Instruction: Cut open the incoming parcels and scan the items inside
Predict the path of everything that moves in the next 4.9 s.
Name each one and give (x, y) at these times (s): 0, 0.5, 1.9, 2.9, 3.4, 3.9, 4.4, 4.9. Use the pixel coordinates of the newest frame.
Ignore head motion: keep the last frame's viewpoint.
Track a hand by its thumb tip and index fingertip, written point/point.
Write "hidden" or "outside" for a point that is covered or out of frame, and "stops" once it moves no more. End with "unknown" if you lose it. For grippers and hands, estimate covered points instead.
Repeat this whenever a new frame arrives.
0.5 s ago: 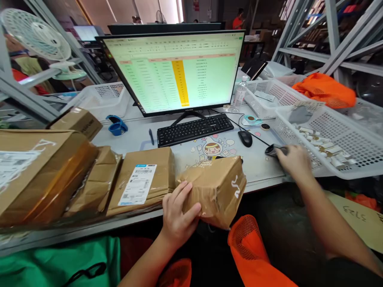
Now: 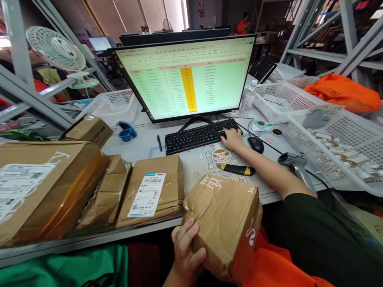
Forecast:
crumpled brown cardboard parcel: (223, 223) (219, 182) (241, 164) (234, 165) (224, 189) (222, 182) (226, 178) (225, 176)
black and yellow utility knife: (236, 169) hidden (262, 203) (294, 193) (255, 160) (270, 195) (269, 203) (266, 204)
left hand: (200, 246)/(204, 252) (205, 202)/(189, 184) (238, 188)/(234, 192) (240, 187)/(231, 195) (192, 205)/(194, 193) (203, 168)/(195, 156) (239, 199)/(232, 171) (239, 200)/(233, 180)
right hand: (221, 136)/(222, 131) (240, 173)/(239, 168) (271, 218)/(265, 196) (291, 198)/(289, 191) (268, 158)/(246, 158) (280, 206)/(253, 185) (278, 216)/(266, 199) (273, 216)/(261, 196)

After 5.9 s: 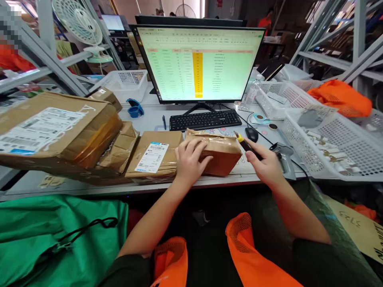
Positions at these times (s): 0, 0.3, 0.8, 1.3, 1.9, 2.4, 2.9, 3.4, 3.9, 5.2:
crumpled brown cardboard parcel: (214, 153) (210, 152) (205, 153) (212, 155) (214, 155) (207, 158) (211, 158) (231, 170) (226, 162) outside
black and yellow utility knife: (248, 147) (229, 150) (220, 150) (247, 142) (248, 136) (260, 155) stops
light blue beauty product box: hidden hidden hidden hidden hidden hidden (214, 157) (224, 167) (222, 164) hidden
left hand: (207, 153)/(204, 141) (210, 153)/(207, 149) (210, 158)/(210, 155) (212, 161)/(210, 158) (208, 143)/(204, 130) (212, 142)/(202, 152) (206, 136)/(198, 149) (219, 147)/(217, 147) (210, 145)/(211, 137) unknown
right hand: (243, 151)/(237, 142) (230, 154)/(226, 142) (219, 156)/(217, 144) (240, 148)/(240, 139) (251, 140)/(248, 140) (221, 147)/(214, 138) (227, 160)/(233, 161) (235, 152)/(242, 145) (247, 143)/(245, 144) outside

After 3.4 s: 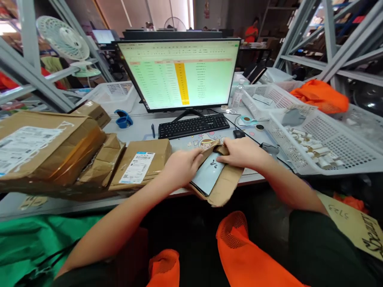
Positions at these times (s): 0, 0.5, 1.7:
crumpled brown cardboard parcel: (215, 175) (210, 168) outside
left hand: (201, 154)/(201, 153) (191, 153)/(193, 145) unknown
right hand: (220, 158)/(226, 149) (229, 147)/(228, 149) outside

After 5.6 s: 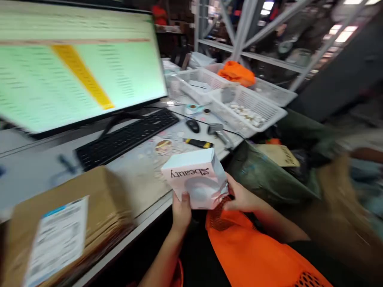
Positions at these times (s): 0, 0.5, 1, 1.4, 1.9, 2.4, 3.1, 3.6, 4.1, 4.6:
flat taped cardboard parcel: (66, 227) (66, 227) (66, 227) (85, 238) (86, 225) (87, 213) (92, 229) (64, 218) (62, 223) (127, 179)
black and yellow utility knife: (198, 143) (198, 143) (198, 143) (198, 143) (198, 143) (198, 143) (198, 143) (198, 143) (197, 143) (194, 179)
grey barcode scanner: (220, 133) (220, 133) (220, 133) (218, 133) (206, 186) (219, 131) stops
left hand: (181, 190)/(180, 181) (209, 207)/(210, 199) (62, 268)/outside (104, 271)/outside unknown

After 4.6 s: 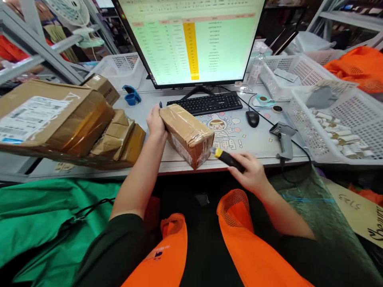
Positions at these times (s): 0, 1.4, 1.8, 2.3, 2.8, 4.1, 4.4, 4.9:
flat taped cardboard parcel: (187, 134) hidden (177, 133) (176, 131) (193, 135) (201, 139) stops
black and yellow utility knife: (229, 160) (254, 151) (222, 150) (217, 143) (222, 133) (219, 133) (216, 128) (216, 128)
right hand: (233, 163)/(230, 150) (249, 156)/(249, 148) (224, 156)/(220, 145) (222, 145)/(220, 135) (226, 139)/(223, 127) (222, 137)/(220, 128) (215, 131)/(216, 129) (219, 128)/(228, 127)

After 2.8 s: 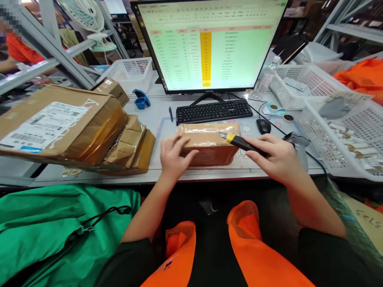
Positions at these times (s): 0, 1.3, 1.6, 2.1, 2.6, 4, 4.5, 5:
flat taped cardboard parcel: (207, 143) (214, 148) (213, 149) (214, 150) (213, 148) (221, 143) (226, 140) hidden
black and yellow utility knife: (244, 144) (242, 145) (239, 140) (238, 139) (262, 140) (239, 144) (272, 122) (231, 156)
left hand: (195, 146)/(185, 136) (210, 136)/(212, 128) (210, 138)/(207, 137) (208, 141)/(208, 136) (209, 137)/(212, 125) (211, 163)/(207, 131) (212, 163)/(207, 141) unknown
right hand: (248, 150)/(243, 138) (244, 149)/(240, 139) (238, 143)/(237, 139) (242, 140)/(248, 137) (263, 144)/(265, 142) (248, 147)/(242, 136) (271, 125)/(270, 119) (241, 161)/(234, 149)

